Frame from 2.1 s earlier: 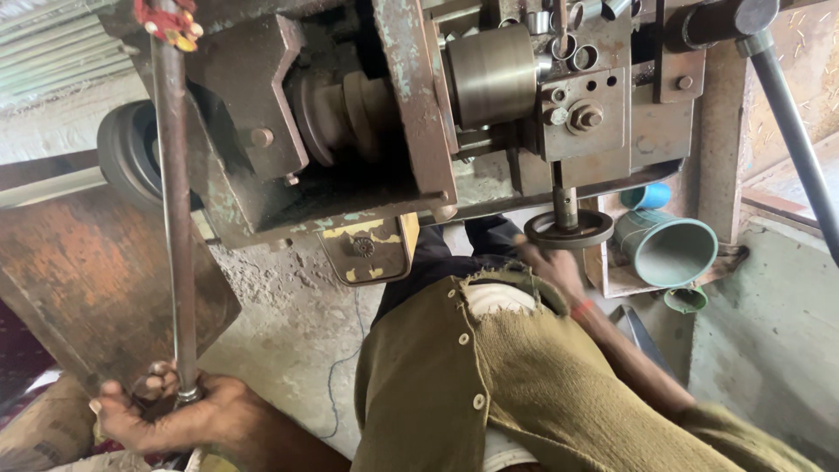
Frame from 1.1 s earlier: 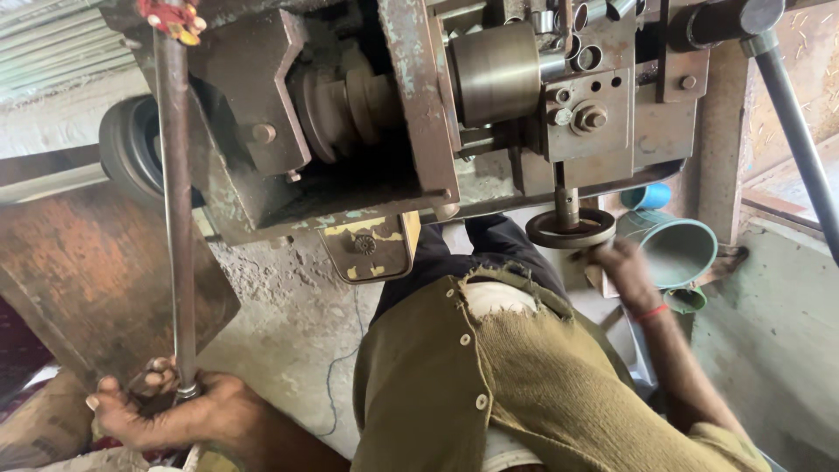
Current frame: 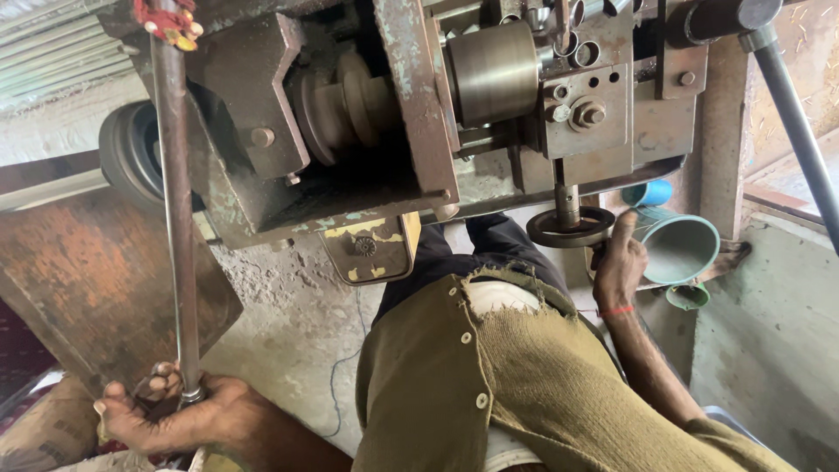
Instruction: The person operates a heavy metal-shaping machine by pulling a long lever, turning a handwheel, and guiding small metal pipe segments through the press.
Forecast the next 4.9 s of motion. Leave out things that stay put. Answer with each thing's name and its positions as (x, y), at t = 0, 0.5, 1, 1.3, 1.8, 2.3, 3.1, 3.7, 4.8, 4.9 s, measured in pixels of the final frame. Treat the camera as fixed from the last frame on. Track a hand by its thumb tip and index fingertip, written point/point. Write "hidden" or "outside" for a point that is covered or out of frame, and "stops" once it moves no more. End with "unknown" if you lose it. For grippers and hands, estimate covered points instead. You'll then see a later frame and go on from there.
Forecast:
left hand: (120, 423)/(114, 393) (109, 411)/(115, 390) (100, 409)/(110, 386) (95, 408)/(111, 386) (97, 408)/(113, 392) (106, 418)/(117, 390) (177, 387)/(121, 407) (98, 412)/(110, 387) (134, 405)/(111, 388) (98, 409)/(110, 382)
right hand: (632, 217)/(596, 250) (586, 248)/(577, 251) (538, 242)/(536, 243) (568, 232)/(562, 228) (632, 222)/(589, 230) (628, 220)/(595, 247) (559, 233)/(557, 233) (546, 246)/(544, 245) (554, 240)/(552, 251) (540, 236)/(542, 241)

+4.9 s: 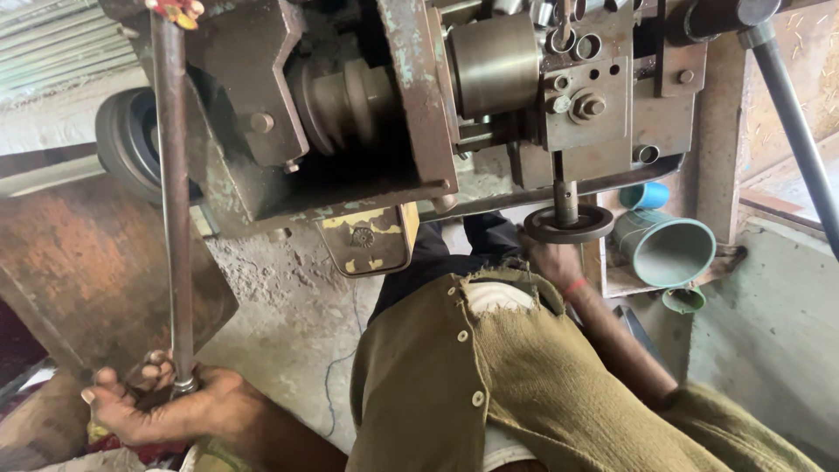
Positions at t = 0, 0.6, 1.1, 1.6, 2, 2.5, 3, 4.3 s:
left hand: (90, 403)/(102, 376) (112, 408)/(118, 383) (96, 409)/(94, 384) (115, 409)/(96, 380) (97, 398)/(112, 371) (89, 404)/(105, 377) (82, 405)/(105, 378) (103, 411)/(107, 383)
right hand: (538, 233)/(540, 238) (564, 229)/(554, 223) (537, 240)/(541, 241) (638, 215)/(591, 236) (621, 217)/(595, 246) (579, 251)/(564, 255) (532, 242)/(532, 241) (589, 235)/(572, 261)

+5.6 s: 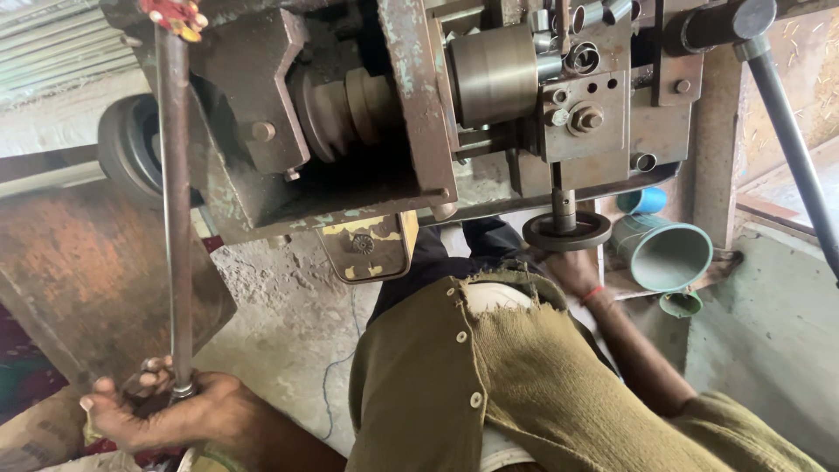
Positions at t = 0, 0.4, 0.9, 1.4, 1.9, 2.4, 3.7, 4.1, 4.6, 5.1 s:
left hand: (90, 409)/(105, 386) (96, 409)/(110, 390) (107, 416)/(115, 390) (94, 417)/(103, 392) (93, 416)/(106, 392) (87, 408)/(103, 390) (94, 407)/(110, 386) (101, 421)/(114, 399) (111, 418)/(104, 398) (102, 409)/(118, 392)
right hand: (542, 243)/(547, 237) (630, 224)/(587, 231) (630, 222)/(592, 247) (589, 244)/(577, 246) (534, 247)/(529, 235) (545, 247)/(540, 250) (589, 249)/(576, 248) (558, 237)/(550, 231) (540, 244)/(541, 242) (638, 224)/(592, 233)

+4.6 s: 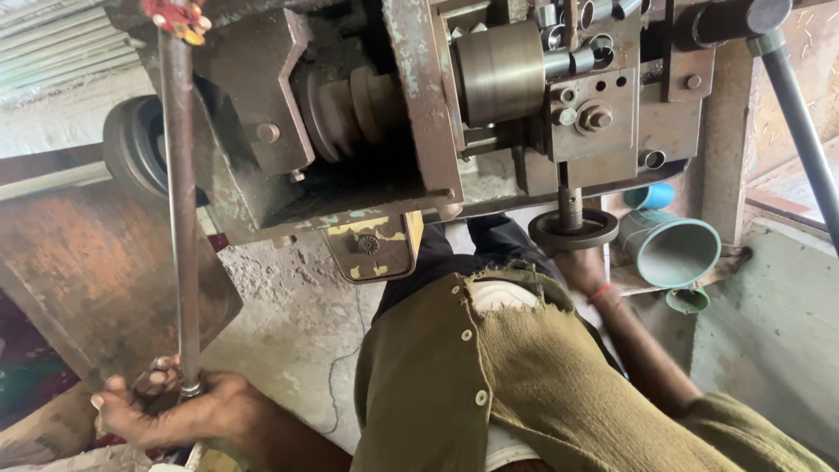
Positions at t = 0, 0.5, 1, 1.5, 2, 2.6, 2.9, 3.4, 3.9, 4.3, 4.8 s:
left hand: (124, 409)/(117, 389) (116, 400)/(130, 383) (117, 401)/(129, 382) (108, 403)/(132, 375) (107, 405)/(120, 383) (110, 400)/(130, 379) (106, 397)/(129, 378) (110, 401)/(129, 382) (129, 407)/(140, 385) (105, 400)/(121, 378) (113, 396)/(131, 378)
right hand: (549, 240)/(550, 238) (650, 220)/(602, 229) (576, 235)/(563, 247) (555, 251)/(550, 257) (568, 252)/(556, 250) (640, 221)/(599, 233) (657, 217)/(612, 241) (546, 235)/(550, 240) (564, 231)/(562, 225) (584, 249)/(576, 244) (634, 223)/(596, 237)

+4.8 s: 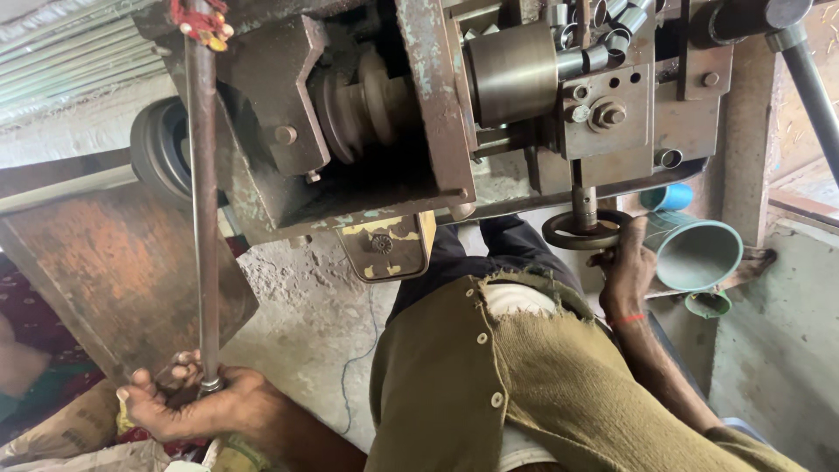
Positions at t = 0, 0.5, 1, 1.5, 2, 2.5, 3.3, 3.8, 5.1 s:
left hand: (126, 395)/(143, 378) (132, 398)/(144, 377) (121, 400)/(136, 381) (128, 406)/(144, 382) (124, 401)/(136, 382) (129, 396)/(141, 377) (125, 404)/(138, 380) (119, 396)/(136, 377) (157, 391)/(144, 381)
right hand: (643, 224)/(604, 238) (658, 221)/(617, 252) (611, 250)/(594, 252) (552, 240)/(554, 243) (571, 244)/(564, 251) (662, 218)/(615, 238) (587, 262)/(569, 255) (559, 246)/(554, 241) (613, 229)/(595, 253)

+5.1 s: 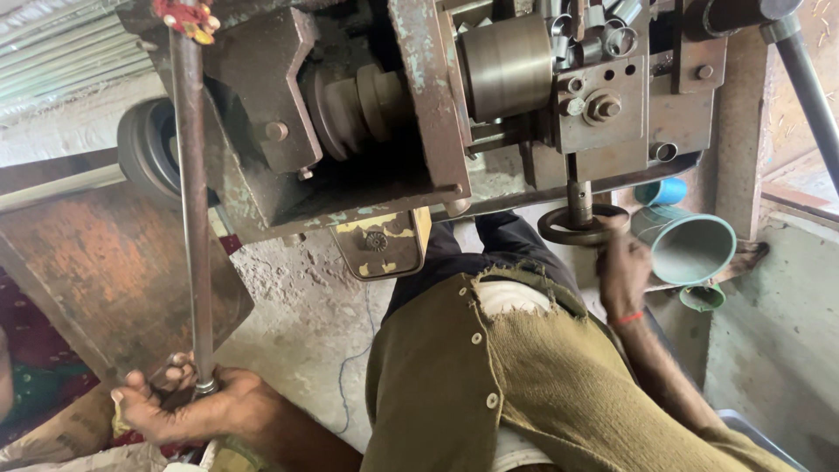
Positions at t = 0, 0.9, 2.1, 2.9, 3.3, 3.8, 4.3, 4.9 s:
left hand: (150, 393)/(136, 383) (116, 403)/(134, 380) (123, 403)/(137, 380) (129, 408)/(153, 384) (112, 400)/(133, 380) (118, 399)/(137, 381) stops
right hand: (608, 226)/(591, 250) (549, 238)/(545, 234) (658, 213)/(616, 238) (563, 235)/(556, 232) (586, 247)/(576, 238) (631, 222)/(597, 226) (644, 217)/(607, 247) (570, 256)/(560, 258)

